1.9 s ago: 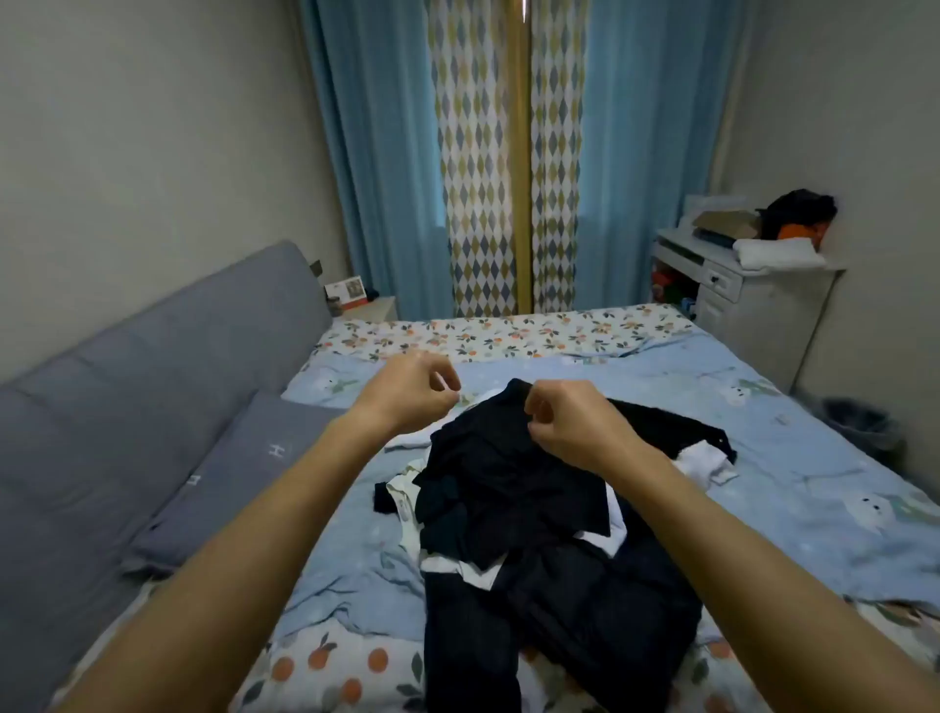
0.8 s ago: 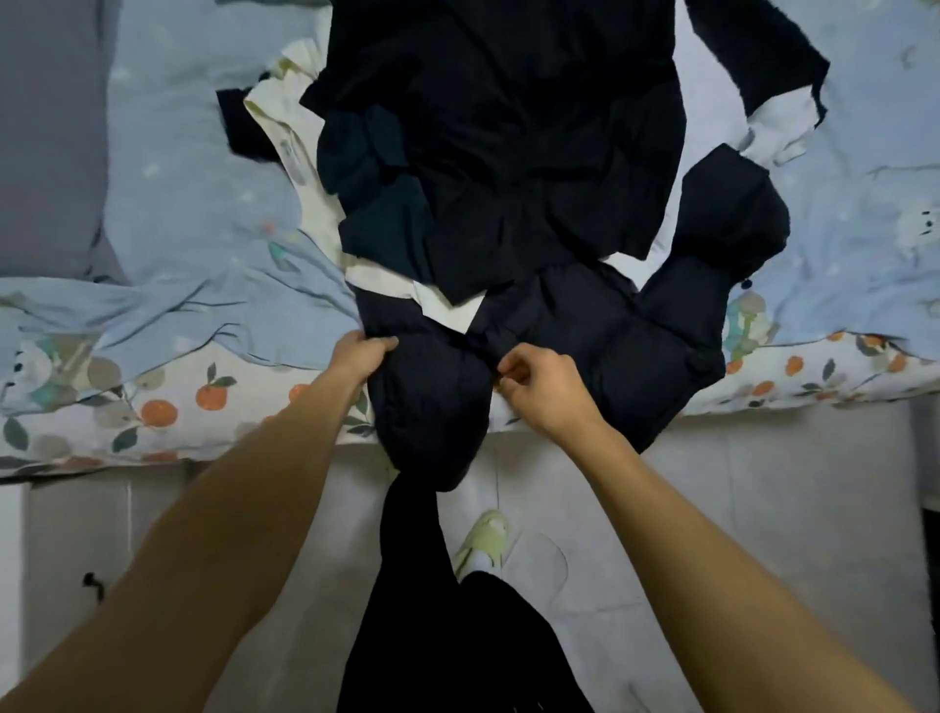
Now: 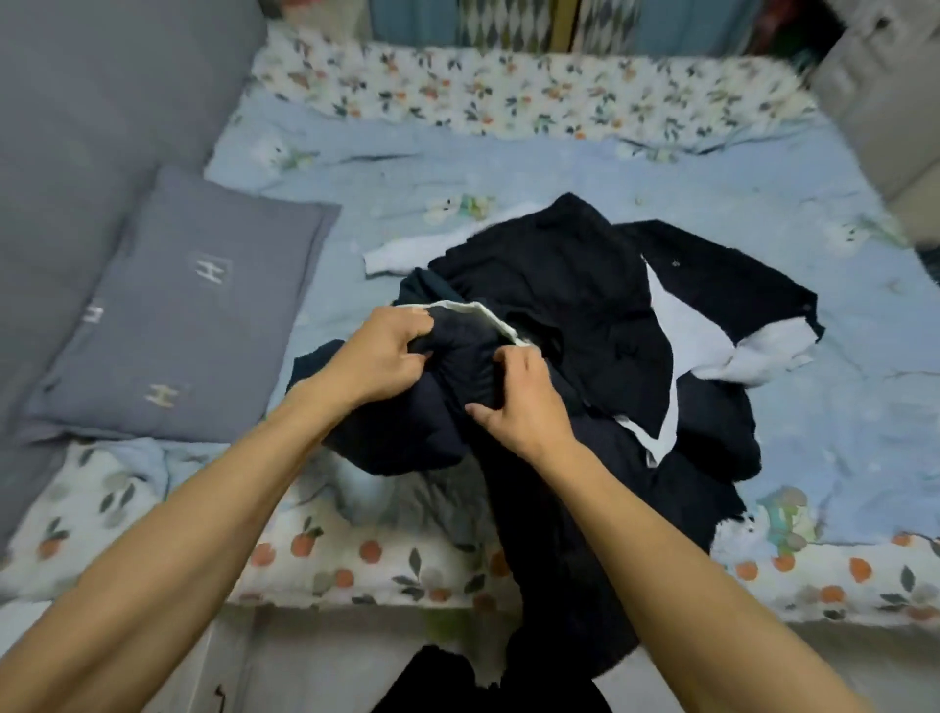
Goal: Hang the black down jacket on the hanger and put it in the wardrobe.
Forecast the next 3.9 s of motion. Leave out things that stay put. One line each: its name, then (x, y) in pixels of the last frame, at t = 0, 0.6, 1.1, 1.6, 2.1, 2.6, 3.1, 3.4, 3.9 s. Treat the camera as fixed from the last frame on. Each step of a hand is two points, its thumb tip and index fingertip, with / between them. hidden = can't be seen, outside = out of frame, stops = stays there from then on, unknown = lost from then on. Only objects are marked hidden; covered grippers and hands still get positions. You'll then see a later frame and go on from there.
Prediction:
black down jacket: (536, 470) (396, 410) (389, 469) (375, 493) (378, 480) (374, 461) (413, 425) (479, 584) outside
left hand: (419, 353)/(418, 358) (364, 289)/(369, 277) (317, 405)/(337, 394) (312, 457)/(281, 396) (283, 358)/(268, 354) (231, 366)/(227, 292) (103, 213)/(135, 221) (7, 520)/(88, 478) outside
right hand: (467, 407)/(497, 358) (466, 302)/(479, 296) (428, 394)/(426, 385) (374, 390)/(366, 384) (442, 382)/(436, 329) (425, 325)/(441, 322) (575, 216)/(583, 206) (869, 578)/(808, 583) outside

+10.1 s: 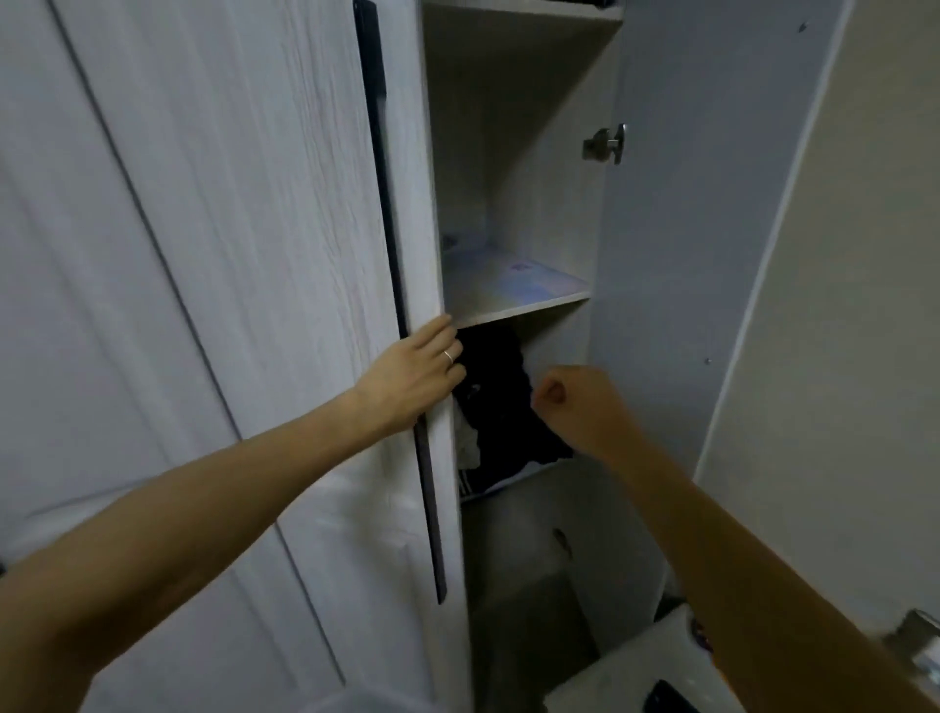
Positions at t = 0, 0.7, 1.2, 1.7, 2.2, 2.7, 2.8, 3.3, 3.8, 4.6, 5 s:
silver wire hanger: hidden (360, 168) (360, 168) (360, 168) (360, 168) (367, 151) (363, 121) (353, 101) (409, 248) (674, 653) outside
white wardrobe door with black handle: (316, 323) (160, 407) (112, 433) (211, 269) (211, 269) (211, 269) (211, 269) (211, 269) (211, 269) hidden hidden
left hand: (419, 373)/(441, 361) (243, 538)/(248, 527) (149, 576)/(145, 537) (364, 299)/(365, 309) (397, 192)/(396, 197) (391, 166)/(397, 174) (390, 146)/(396, 155) (382, 122)/(391, 130) (472, 255)/(469, 262) outside/(759, 602) outside
right hand: (544, 399)/(537, 409) (405, 473)/(406, 481) (353, 473)/(351, 483) (487, 315)/(468, 325) (499, 231)/(488, 241) (467, 230)/(464, 238) (465, 224)/(461, 233) (470, 187)/(460, 198) (511, 276)/(503, 276) outside outside

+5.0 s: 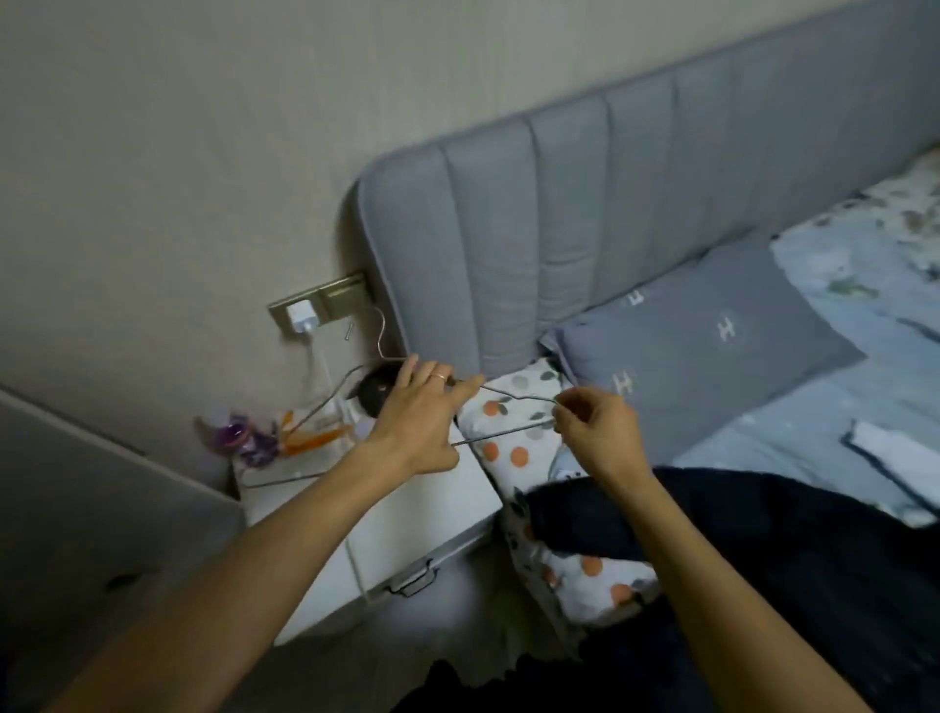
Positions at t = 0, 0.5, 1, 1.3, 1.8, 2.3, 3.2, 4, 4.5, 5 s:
black down jacket: (793, 603) (793, 603) (793, 603) (793, 603) outside outside outside outside outside outside
silver wire hanger: (397, 412) (603, 481) outside outside outside outside outside outside outside outside
left hand: (450, 448)/(479, 372) (679, 575)/(749, 508) outside outside outside outside outside outside outside outside
right hand: (557, 411)/(550, 410) (745, 606)/(752, 560) outside outside outside outside outside outside outside outside

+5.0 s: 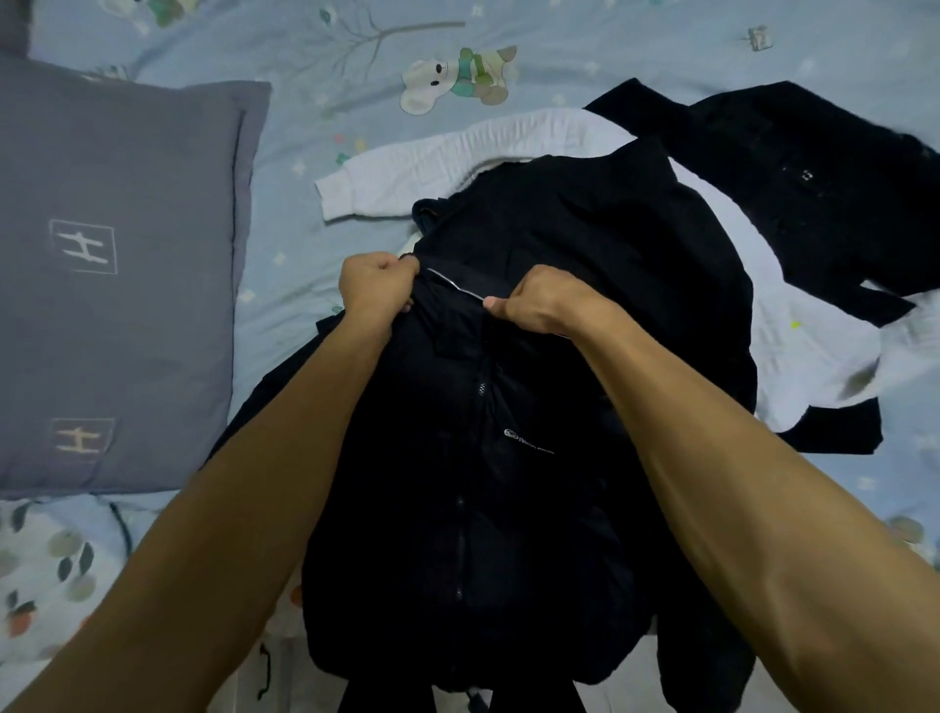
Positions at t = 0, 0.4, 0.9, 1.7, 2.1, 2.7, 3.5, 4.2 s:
black down jacket: (477, 485) (478, 484) (474, 509) (470, 559) (476, 550) (483, 530) (484, 528) (488, 512)
silver wire hanger: (470, 294) (594, 346) (587, 489) outside (632, 702) (542, 571) (611, 626) (510, 528)
left hand: (409, 270)/(401, 284) (405, 310)/(393, 326) (358, 448)/(342, 471) outside outside (362, 567)/(350, 566) (427, 580)/(398, 618) (382, 515)/(423, 510)
right hand: (483, 300)/(516, 309) (487, 337)/(519, 347) (437, 450)/(451, 477) (386, 668)/(438, 686) (436, 671)/(458, 661) (575, 665)/(565, 638) (727, 603)/(676, 627) (732, 545)/(737, 610)

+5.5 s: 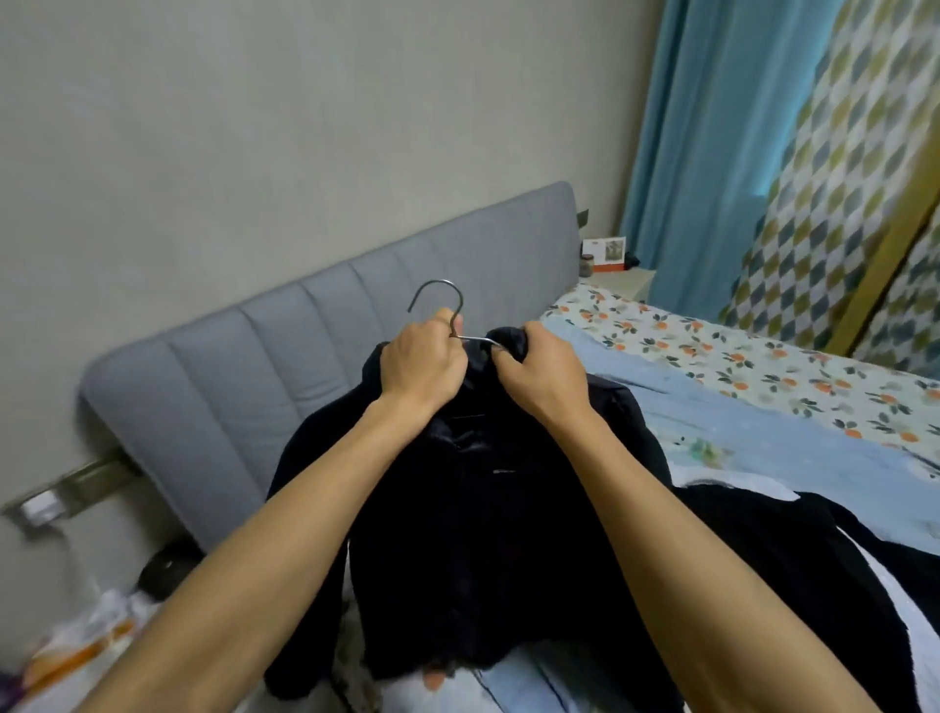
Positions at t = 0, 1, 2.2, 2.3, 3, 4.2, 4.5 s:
black down jacket: (470, 515) outside outside outside outside hidden hidden
silver wire hanger: (463, 337) outside outside hidden hidden hidden hidden
left hand: (453, 315)/(450, 336) outside outside outside unknown
right hand: (495, 341)/(518, 353) outside outside outside unknown

